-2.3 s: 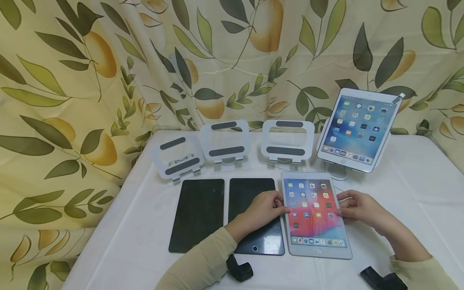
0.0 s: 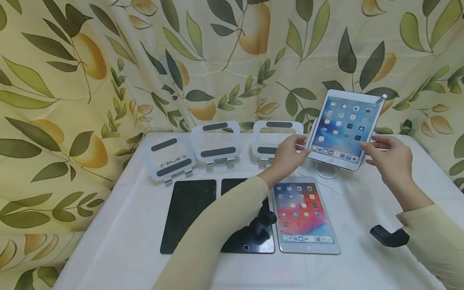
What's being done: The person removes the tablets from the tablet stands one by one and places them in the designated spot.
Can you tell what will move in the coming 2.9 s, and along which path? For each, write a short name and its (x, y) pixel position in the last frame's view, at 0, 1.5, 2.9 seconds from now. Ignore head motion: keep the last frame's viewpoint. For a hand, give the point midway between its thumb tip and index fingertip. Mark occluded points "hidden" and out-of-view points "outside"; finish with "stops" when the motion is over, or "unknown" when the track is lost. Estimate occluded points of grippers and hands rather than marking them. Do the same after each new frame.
white tablet with blue screen: (344, 129) (348, 129) (361, 131)
left hand: (316, 144) (330, 132) (335, 133)
right hand: (375, 140) (377, 131) (395, 136)

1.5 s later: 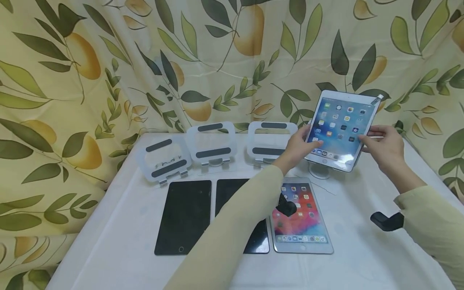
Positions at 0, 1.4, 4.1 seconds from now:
white tablet with blue screen: (341, 130) (353, 132) hidden
right hand: (369, 132) (386, 136) unknown

